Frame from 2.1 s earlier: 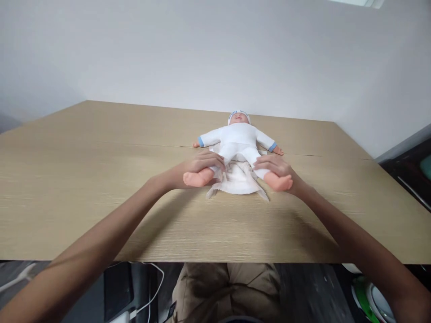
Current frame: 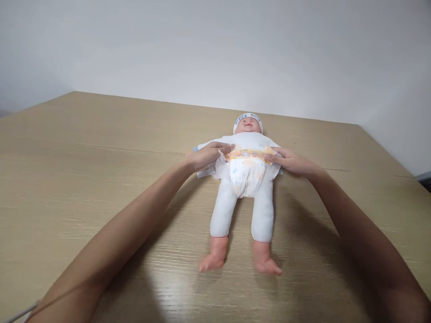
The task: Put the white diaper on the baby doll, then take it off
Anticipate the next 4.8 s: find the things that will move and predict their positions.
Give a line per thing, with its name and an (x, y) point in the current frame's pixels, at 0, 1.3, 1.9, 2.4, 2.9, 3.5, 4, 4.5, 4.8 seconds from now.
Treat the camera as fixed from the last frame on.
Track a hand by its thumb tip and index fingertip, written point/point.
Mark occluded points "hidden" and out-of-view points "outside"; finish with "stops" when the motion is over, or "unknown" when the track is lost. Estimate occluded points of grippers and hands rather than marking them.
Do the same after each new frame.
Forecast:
white diaper: (246, 172) (250, 179) (247, 180) (249, 182) (248, 182) (250, 183) (247, 175) (245, 177) (245, 179)
left hand: (241, 148)/(226, 160) (265, 160)/(260, 157) (270, 165)/(267, 160) (272, 170)/(269, 161) (268, 168)/(267, 162) (262, 152)/(270, 150) (212, 163)/(210, 160) (211, 168)/(205, 172) (210, 171)/(207, 168)
right hand: (266, 158)/(262, 160) (278, 175)/(279, 174) (276, 173)/(281, 174) (281, 166)/(285, 173) unknown

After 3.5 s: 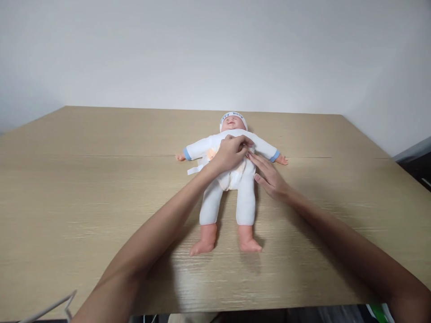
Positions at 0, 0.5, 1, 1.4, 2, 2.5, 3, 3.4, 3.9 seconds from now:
left hand: (243, 147)/(252, 145) (200, 161)/(198, 159) (200, 167)/(195, 171) (199, 169)/(197, 167) (207, 155)/(207, 149) (208, 148)/(209, 141) (215, 155)/(214, 150) (211, 158)/(219, 153) (214, 165)/(228, 156)
right hand: (255, 174)/(246, 155) (258, 170)/(247, 155) (214, 155)/(209, 145) (209, 157)/(203, 163) (211, 146)/(211, 150) (213, 152)/(225, 156) (220, 151)/(224, 156) (225, 153)/(235, 152) (233, 151)/(240, 150)

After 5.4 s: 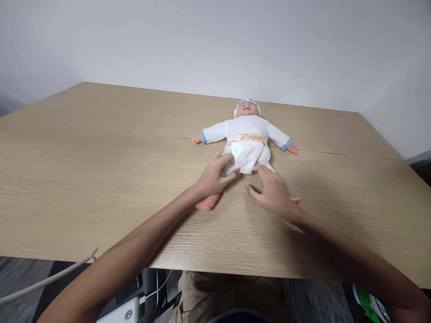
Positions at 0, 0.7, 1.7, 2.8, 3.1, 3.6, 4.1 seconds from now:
left hand: (239, 170)/(233, 172) (239, 171)/(232, 163) (240, 165)/(239, 164) (243, 164)/(242, 163) (241, 162)/(239, 158) (235, 167)/(230, 166) (217, 142)/(209, 130)
right hand: (248, 185)/(248, 175) (251, 180)/(252, 169) (257, 170)/(266, 169) (252, 168)/(251, 171) (253, 170)/(256, 170) (258, 177)/(259, 168) (277, 150)/(284, 136)

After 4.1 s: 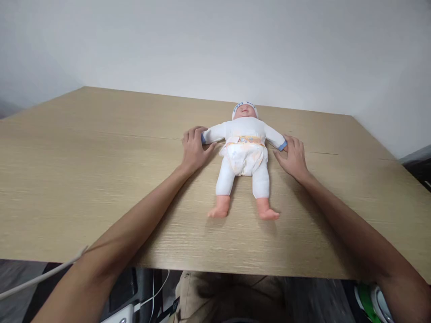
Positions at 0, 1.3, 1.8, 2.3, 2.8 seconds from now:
baby doll in white outfit: (245, 144) (278, 278) outside outside outside
white diaper: (244, 156) (299, 317) outside outside outside
left hand: (215, 143)/(208, 132) (212, 236)/(206, 217) outside outside outside
right hand: (275, 150)/(281, 137) (309, 239)/(299, 212) outside/(270, 289) (286, 297)/(275, 291) (282, 317)/(274, 306)

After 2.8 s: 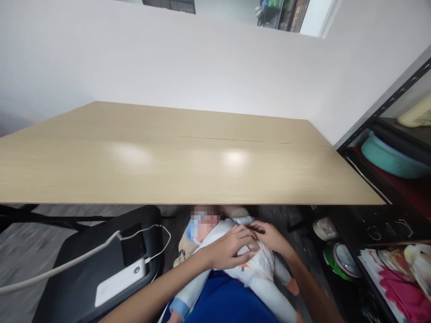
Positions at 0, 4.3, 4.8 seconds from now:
baby doll in white outfit: (236, 251) (226, 258) (224, 260)
white diaper: (256, 260) hidden (235, 215)
left hand: (255, 256)/(258, 252) (259, 282)/(265, 272) (260, 282)/(267, 269)

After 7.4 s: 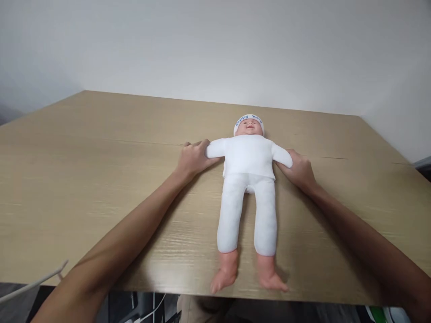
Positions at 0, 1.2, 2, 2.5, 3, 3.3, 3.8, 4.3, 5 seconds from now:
baby doll in white outfit: (249, 172) (248, 149) (255, 154) (255, 154) (255, 154) (255, 154) (255, 154) (255, 154) (252, 149)
left hand: (221, 157)/(209, 150) (212, 144)/(205, 134) outside unknown
right hand: (277, 160)/(281, 154) (283, 149)/(284, 138) outside/(296, 322) (268, 304)/(271, 292) outside outside/(284, 313) (250, 285)/(248, 241) (232, 270)/(232, 235) (226, 243)/(231, 207)

